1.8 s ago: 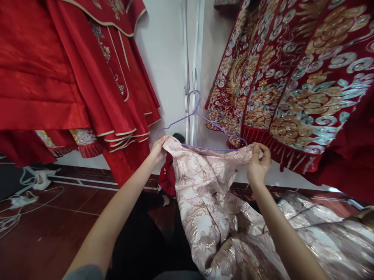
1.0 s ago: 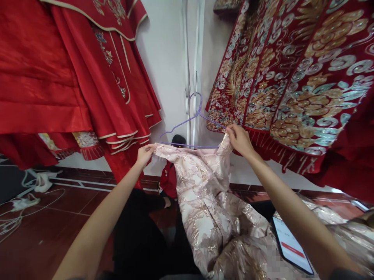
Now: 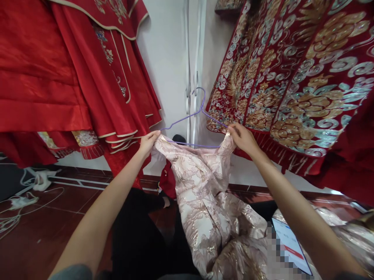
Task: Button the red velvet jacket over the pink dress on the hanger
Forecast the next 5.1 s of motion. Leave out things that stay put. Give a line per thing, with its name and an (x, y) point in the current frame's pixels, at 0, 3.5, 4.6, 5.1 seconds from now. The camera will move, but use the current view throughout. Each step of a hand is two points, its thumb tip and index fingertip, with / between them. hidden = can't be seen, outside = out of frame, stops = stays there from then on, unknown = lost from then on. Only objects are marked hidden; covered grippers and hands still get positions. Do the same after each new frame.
red velvet jacket: (167, 178) (164, 170) (167, 170) (168, 165)
left hand: (159, 133)/(159, 132) (163, 143)/(162, 144) (170, 147)/(169, 147) (168, 144)/(167, 145)

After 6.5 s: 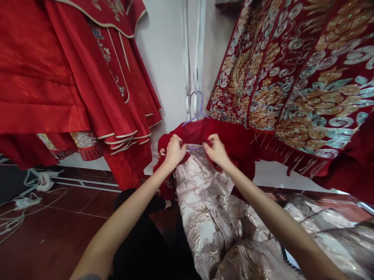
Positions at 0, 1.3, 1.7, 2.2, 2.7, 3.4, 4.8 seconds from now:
red velvet jacket: (203, 138) (203, 147) (202, 148) (202, 148) (202, 150) stops
left hand: (183, 144)/(182, 141) (189, 154)/(190, 151) (192, 153)/(191, 152) (195, 154)/(199, 151) (192, 159)/(193, 152) (179, 158)/(186, 158) (179, 164)/(179, 157)
right hand: (205, 145)/(208, 141) (195, 151)/(192, 148) (194, 151)/(193, 148) (198, 150)/(196, 143) (203, 173)/(201, 157) (180, 163)/(185, 156) (181, 159)/(182, 157)

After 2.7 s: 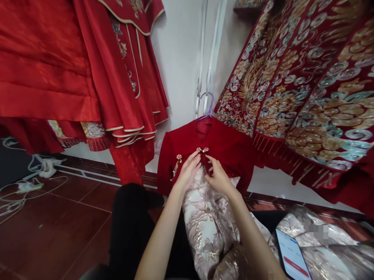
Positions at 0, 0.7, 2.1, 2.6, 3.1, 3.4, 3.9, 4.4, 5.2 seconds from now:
left hand: (197, 159)/(199, 152) (184, 157)/(191, 157) (183, 163)/(183, 156) (182, 164)/(184, 156) (183, 167)/(184, 156) (183, 162)/(182, 157) (182, 160)/(183, 157) (178, 161)/(175, 156) (179, 183)/(179, 178)
right hand: (207, 174)/(206, 158) (185, 162)/(190, 156) (186, 158)/(187, 156) (188, 159)/(189, 158) (188, 159)/(189, 158) (186, 159)/(187, 158) (186, 158)/(186, 159) (190, 165)/(188, 163) (207, 175)/(207, 171)

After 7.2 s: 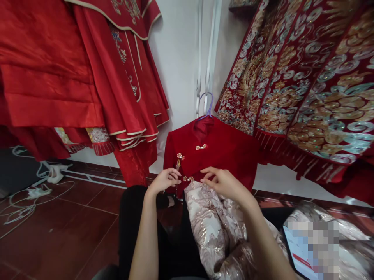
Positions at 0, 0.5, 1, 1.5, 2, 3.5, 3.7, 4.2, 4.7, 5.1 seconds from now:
pink brocade dress: (210, 215) (210, 215) (210, 215) (210, 215) (210, 215) (210, 215) (210, 215) (210, 215) (210, 215) (218, 204)
red velvet jacket: (210, 155) (210, 155) (209, 155) (209, 154) (209, 153) (218, 149) (216, 147) (212, 135) stops
left hand: (183, 182)/(180, 176) (188, 181)/(188, 180) (190, 182)/(188, 180) (188, 173)/(185, 170) (182, 159)/(184, 158) (208, 151)/(210, 149) (205, 145)/(208, 137) (195, 141)/(188, 145) (189, 128)/(188, 131) (177, 131)/(176, 136)
right hand: (201, 181)/(199, 174) (197, 178)/(194, 178) (194, 180)/(192, 179) (195, 180)/(193, 178) (203, 179)/(202, 177) (226, 147)/(222, 144) (194, 129)/(202, 123) (212, 138)/(223, 140) (244, 139)/(243, 141) (250, 137)/(245, 140)

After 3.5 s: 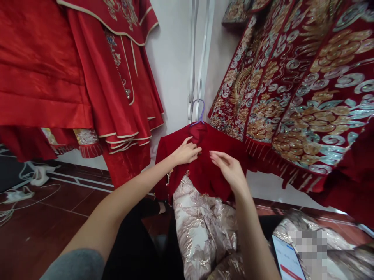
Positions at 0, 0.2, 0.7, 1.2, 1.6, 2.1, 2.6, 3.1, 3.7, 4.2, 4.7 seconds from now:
red velvet jacket: (205, 157) (202, 156) (200, 143) (201, 140) (198, 143) (161, 178) stops
left hand: (198, 157)/(201, 155) (196, 151)/(199, 144) (186, 147)/(179, 151) (181, 134)/(180, 137) (169, 137)/(168, 141) (164, 138)/(165, 139) (170, 148)/(174, 150) (170, 138)/(171, 143) (172, 140)/(173, 145) (168, 141)/(169, 144) (155, 152)/(155, 150)
right hand: (215, 154)/(211, 151) (185, 135)/(194, 130) (204, 145)/(215, 147) (234, 147)/(234, 149) (239, 145)/(235, 148) (244, 145)/(242, 145) (230, 165)/(229, 164) (255, 170)/(253, 168) (247, 151)/(245, 149) (223, 138)/(223, 140) (227, 136)/(226, 137)

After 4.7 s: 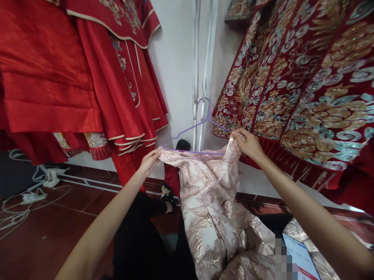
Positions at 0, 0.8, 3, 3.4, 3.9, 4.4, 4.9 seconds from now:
red velvet jacket: (172, 179) (172, 179) (173, 171) (176, 164) (210, 147) (211, 158) (213, 159)
left hand: (162, 152)/(162, 150) (164, 144)/(164, 142) (171, 148)/(171, 148) (170, 136)/(171, 138) (173, 140)/(170, 139) (205, 149)/(203, 148) (199, 155)/(199, 151)
right hand: (233, 134)/(232, 135) (232, 134)/(232, 136) (241, 147)/(241, 148) (248, 140)/(248, 140) (249, 145)/(251, 140) (201, 166)/(201, 157) (215, 158)/(217, 156)

